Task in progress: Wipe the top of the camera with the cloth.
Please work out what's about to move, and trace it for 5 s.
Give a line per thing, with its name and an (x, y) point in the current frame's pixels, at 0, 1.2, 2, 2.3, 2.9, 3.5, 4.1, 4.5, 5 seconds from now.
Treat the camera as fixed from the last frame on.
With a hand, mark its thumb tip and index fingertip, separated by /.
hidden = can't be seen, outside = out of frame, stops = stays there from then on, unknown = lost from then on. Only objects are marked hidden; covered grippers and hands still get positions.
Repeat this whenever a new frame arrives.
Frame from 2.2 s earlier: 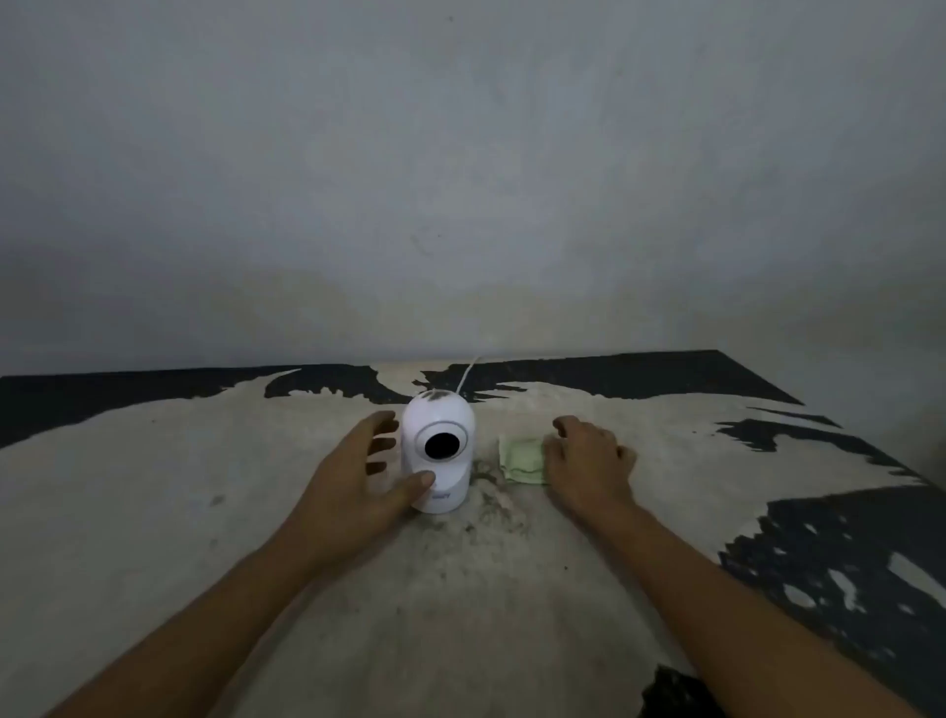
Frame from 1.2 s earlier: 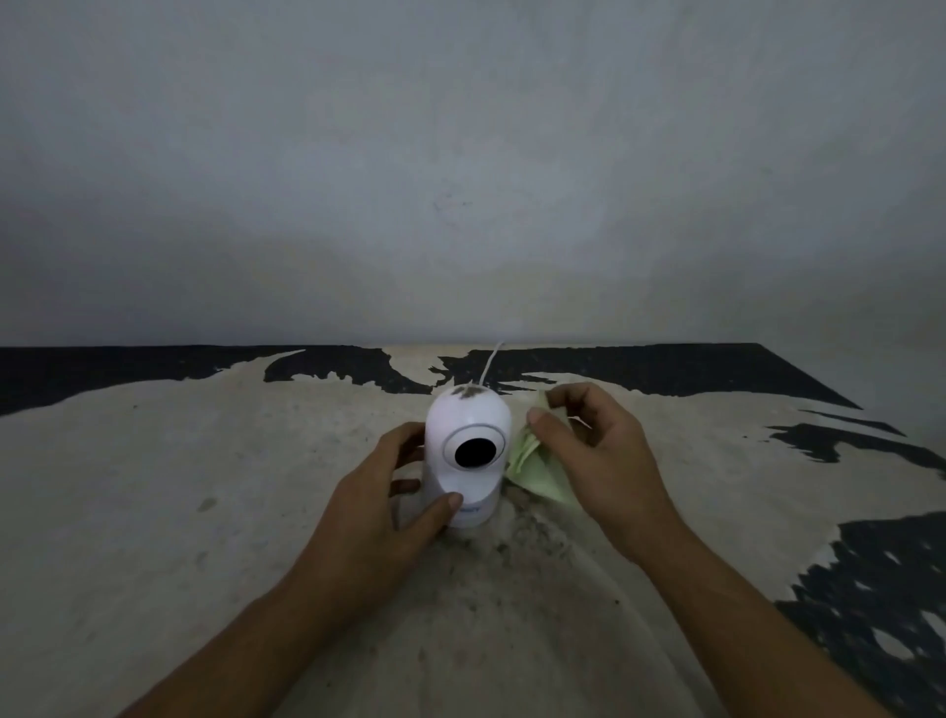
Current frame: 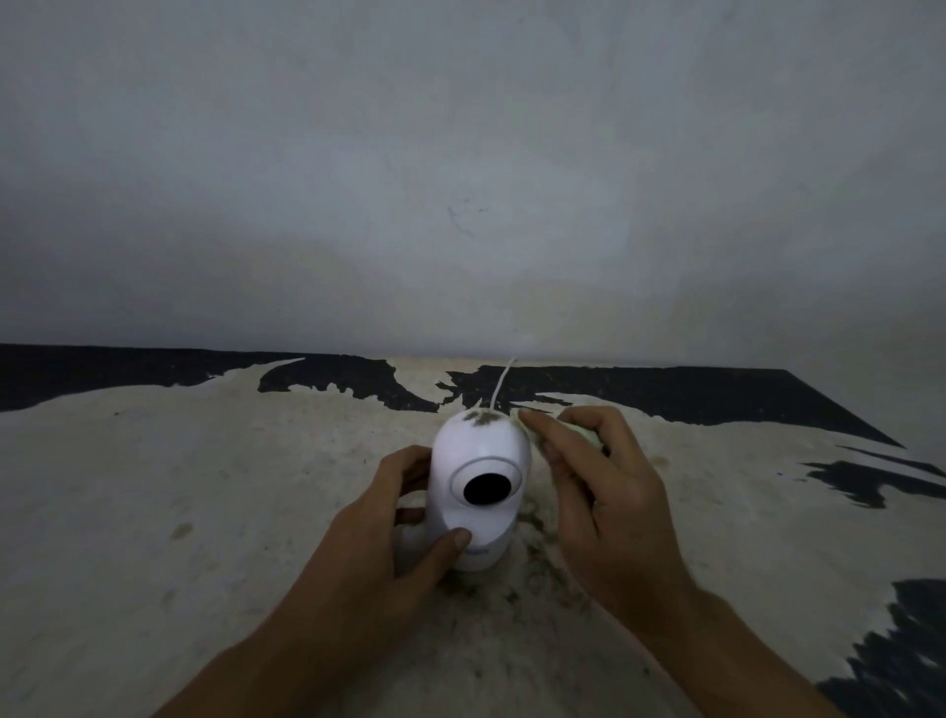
light green cloth: (559, 431) (546, 443) (528, 441) (509, 427) (536, 487) (498, 416) (517, 418) (523, 430) (514, 426)
right hand: (558, 453)/(535, 405) (533, 431)/(516, 405) (534, 451)/(525, 424) (531, 454)/(517, 418) (544, 443)/(524, 418) (534, 436)/(505, 407) (543, 431)/(511, 399) (544, 429)/(514, 404) (534, 436)/(507, 408)

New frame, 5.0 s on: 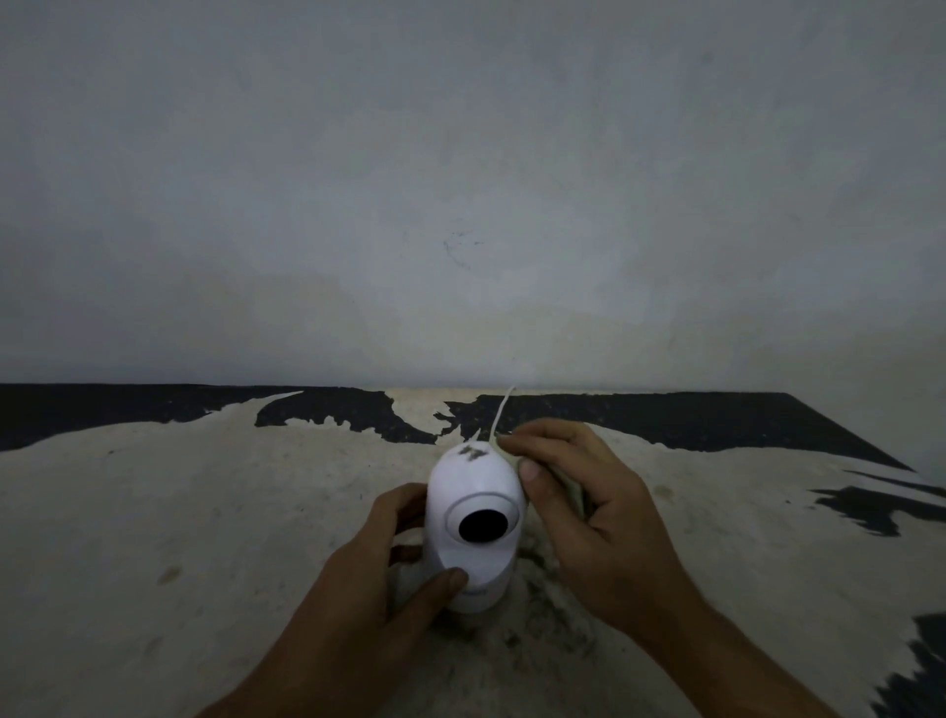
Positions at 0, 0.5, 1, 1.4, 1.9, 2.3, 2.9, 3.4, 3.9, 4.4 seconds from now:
light green cloth: (510, 457) (561, 473) (544, 539) (545, 532) (543, 504) (507, 454) (490, 470) (508, 464) (487, 470) (524, 468)
right hand: (530, 467)/(502, 439) (535, 461)/(518, 459) (535, 493)/(523, 470) (539, 485)/(529, 469) (530, 462)/(506, 434) (525, 459)/(498, 436) (520, 477)/(502, 441) (531, 474)/(517, 440) (504, 500)/(487, 459) (539, 469)/(532, 436)

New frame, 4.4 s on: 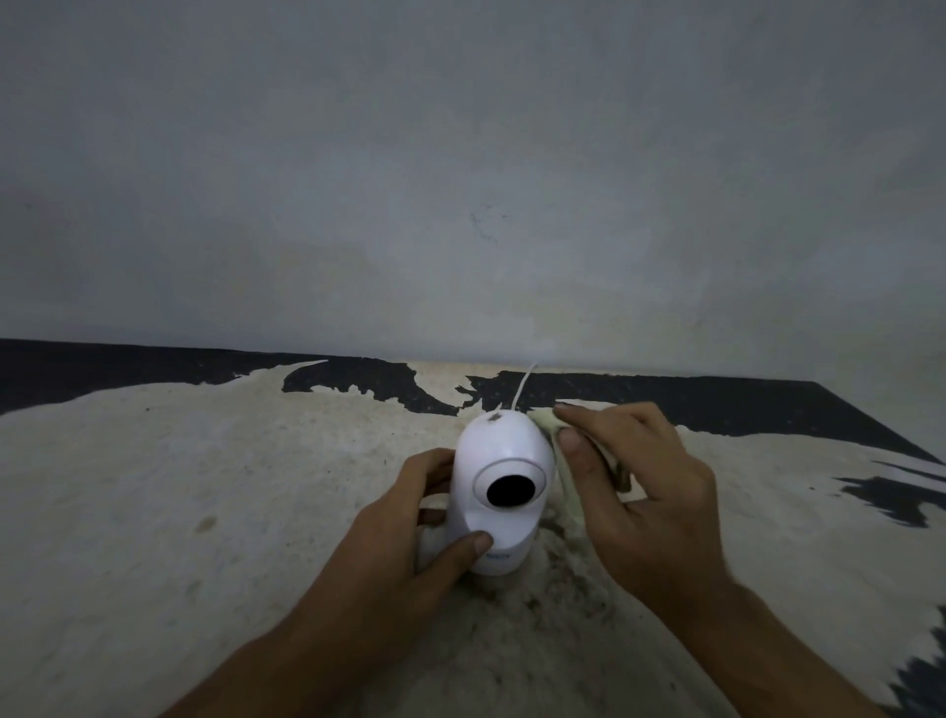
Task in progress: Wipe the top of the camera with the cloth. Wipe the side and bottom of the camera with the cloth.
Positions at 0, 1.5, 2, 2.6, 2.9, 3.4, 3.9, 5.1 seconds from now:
light green cloth: (553, 438) (560, 468) (538, 425) (551, 433) (524, 423) (571, 501) (561, 573) (485, 464)
left hand: (499, 544)/(472, 448) (502, 548)/(481, 462) (504, 546)/(482, 459) (496, 528)/(484, 453) (495, 529)/(480, 450) (495, 527)/(480, 454) (520, 546)/(490, 493) (486, 486)/(506, 433)
right hand: (569, 440)/(562, 407) (542, 469)/(541, 441) (558, 445)/(541, 414) (574, 445)/(546, 417) (566, 441)/(535, 413) (571, 452)/(565, 459) (575, 518)/(582, 515) (487, 558)/(548, 438)

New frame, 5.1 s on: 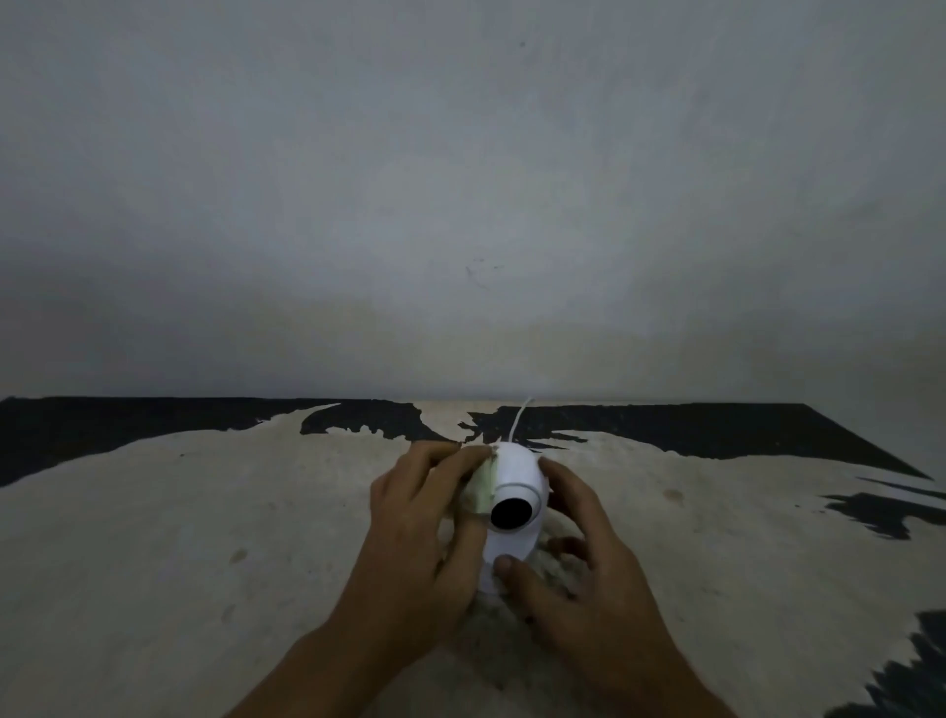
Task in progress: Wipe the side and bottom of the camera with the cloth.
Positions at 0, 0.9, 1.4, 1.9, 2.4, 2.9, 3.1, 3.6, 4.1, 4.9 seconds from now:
light green cloth: (479, 489) (488, 465) (497, 454) (508, 454) (502, 466) (520, 440) (531, 439) (521, 437) (494, 470) (489, 531)
left hand: (480, 507)/(496, 461) (498, 478)/(477, 429) (504, 492)/(486, 440) (516, 462)/(509, 425) (513, 457)/(507, 422) (528, 468)/(518, 422) (542, 486)/(540, 440) (523, 471)/(519, 434) (495, 508)/(492, 473) (514, 555)/(477, 510)
right hand: (483, 571)/(535, 465) (498, 569)/(534, 464) (498, 573)/(536, 465) (514, 577)/(554, 462) (513, 567)/(560, 465) (517, 566)/(558, 464) (510, 556)/(562, 461) (510, 567)/(559, 464) (513, 580)/(561, 472) (518, 578)/(563, 471)

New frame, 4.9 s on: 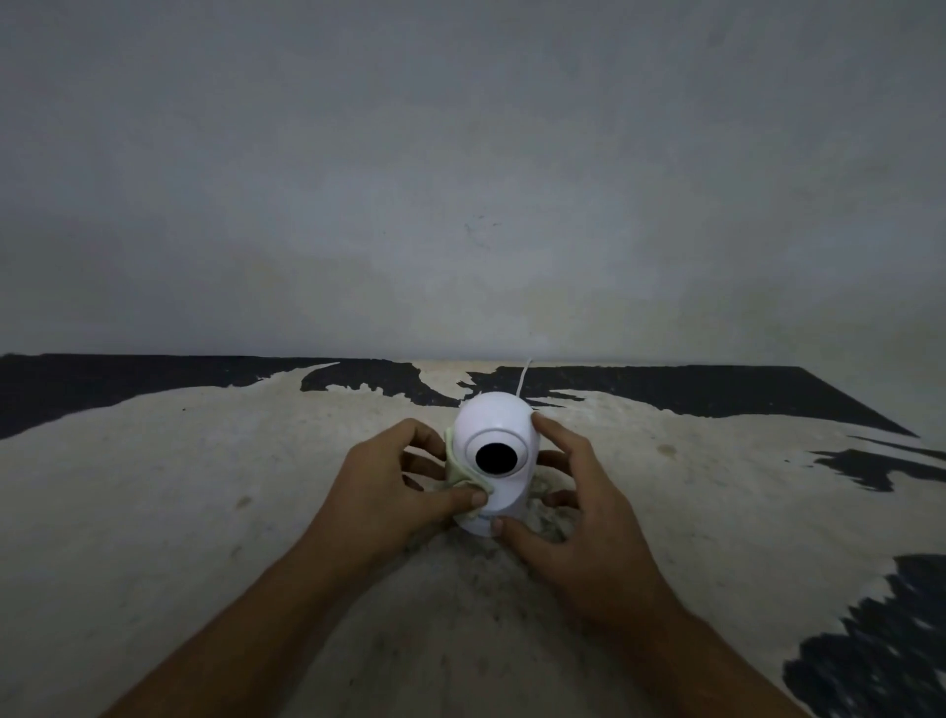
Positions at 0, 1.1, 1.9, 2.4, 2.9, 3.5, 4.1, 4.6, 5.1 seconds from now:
light green cloth: (461, 477) (441, 452) (447, 449) (453, 486) (471, 499) (473, 501) (475, 523) (498, 508) (543, 490)
left hand: (484, 498)/(451, 457) (449, 450)/(465, 433) (451, 456)/(462, 446) (474, 498)/(456, 491) (502, 503)/(446, 452) (502, 488)/(452, 453) (474, 473)/(455, 464) (480, 484)/(469, 421) (472, 475)/(468, 423)
right hand: (489, 520)/(533, 419) (525, 480)/(531, 422) (525, 480)/(531, 423) (524, 480)/(531, 421) (525, 482)/(534, 419) (488, 527)/(530, 422) (491, 513)/(532, 422) (505, 486)/(534, 420) (542, 476)/(567, 435)

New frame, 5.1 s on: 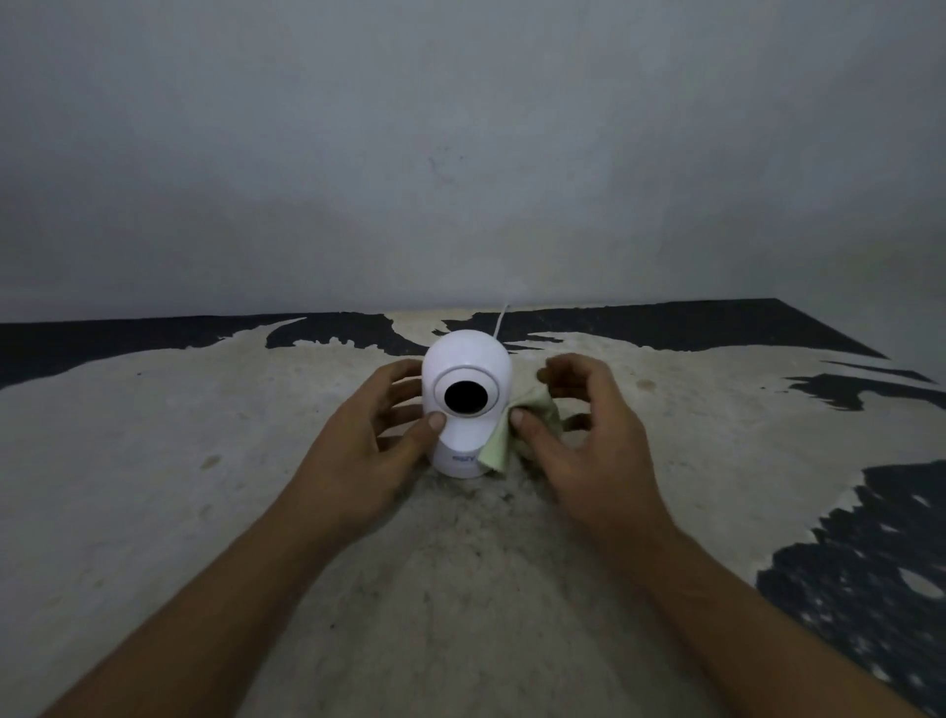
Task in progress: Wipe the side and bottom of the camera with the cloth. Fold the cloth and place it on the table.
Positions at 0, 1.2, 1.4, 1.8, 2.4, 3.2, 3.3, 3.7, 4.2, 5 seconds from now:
light green cloth: (522, 426) (503, 431) (510, 411) (471, 469) (493, 435) (498, 445) (491, 481) (470, 468) (468, 453) (592, 394)
left hand: (447, 415)/(440, 363) (460, 420)/(445, 357) (460, 421)/(444, 359) (460, 422)/(444, 358) (439, 420)/(425, 356) (443, 424)/(427, 359) (441, 424)/(427, 359) (441, 424)/(427, 360) (441, 424)/(425, 359) (509, 448)/(501, 425)
right hand: (520, 413)/(544, 370) (516, 414)/(531, 410) (515, 411)/(527, 391) (483, 461)/(502, 458) (509, 410)/(513, 386) (503, 431)/(496, 404) (491, 459)/(490, 433) (466, 457)/(488, 447) (473, 430)/(507, 435) (602, 373)/(617, 379)

